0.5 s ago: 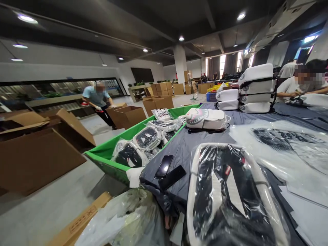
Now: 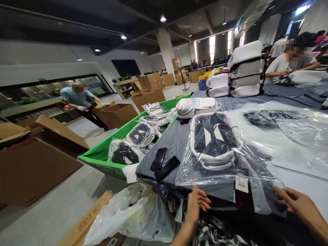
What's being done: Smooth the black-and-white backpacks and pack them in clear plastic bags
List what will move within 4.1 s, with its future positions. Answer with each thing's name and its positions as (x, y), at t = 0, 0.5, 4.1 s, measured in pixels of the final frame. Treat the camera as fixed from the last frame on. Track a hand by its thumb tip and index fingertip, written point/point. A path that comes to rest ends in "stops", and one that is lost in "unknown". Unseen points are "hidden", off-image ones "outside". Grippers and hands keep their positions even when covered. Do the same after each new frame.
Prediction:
right hand: (273, 184)/(278, 194) (251, 185)/(248, 190) (294, 177)/(284, 179)

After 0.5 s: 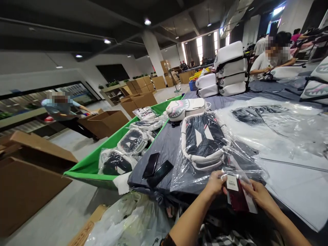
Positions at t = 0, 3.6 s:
left hand: (229, 174)/(229, 179) (233, 161)/(238, 151)
right hand: (240, 181)/(239, 185) (276, 168)/(269, 171)

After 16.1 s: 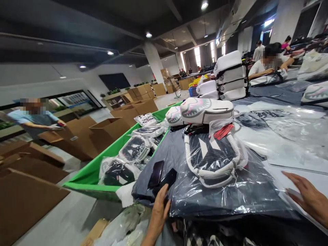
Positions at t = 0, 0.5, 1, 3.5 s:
clear plastic bag: (220, 171) (220, 162) (220, 165) (215, 163)
left hand: (171, 197)/(172, 188) (174, 182)/(180, 184) (192, 173)/(190, 168) (218, 175)/(214, 177)
right hand: (285, 187)/(278, 178) (280, 167)/(273, 171) unknown

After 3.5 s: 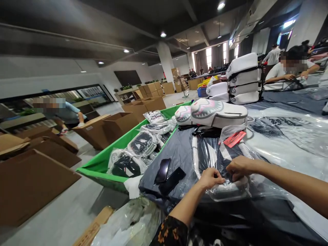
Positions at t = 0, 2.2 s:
right hand: (234, 178)/(234, 173) outside

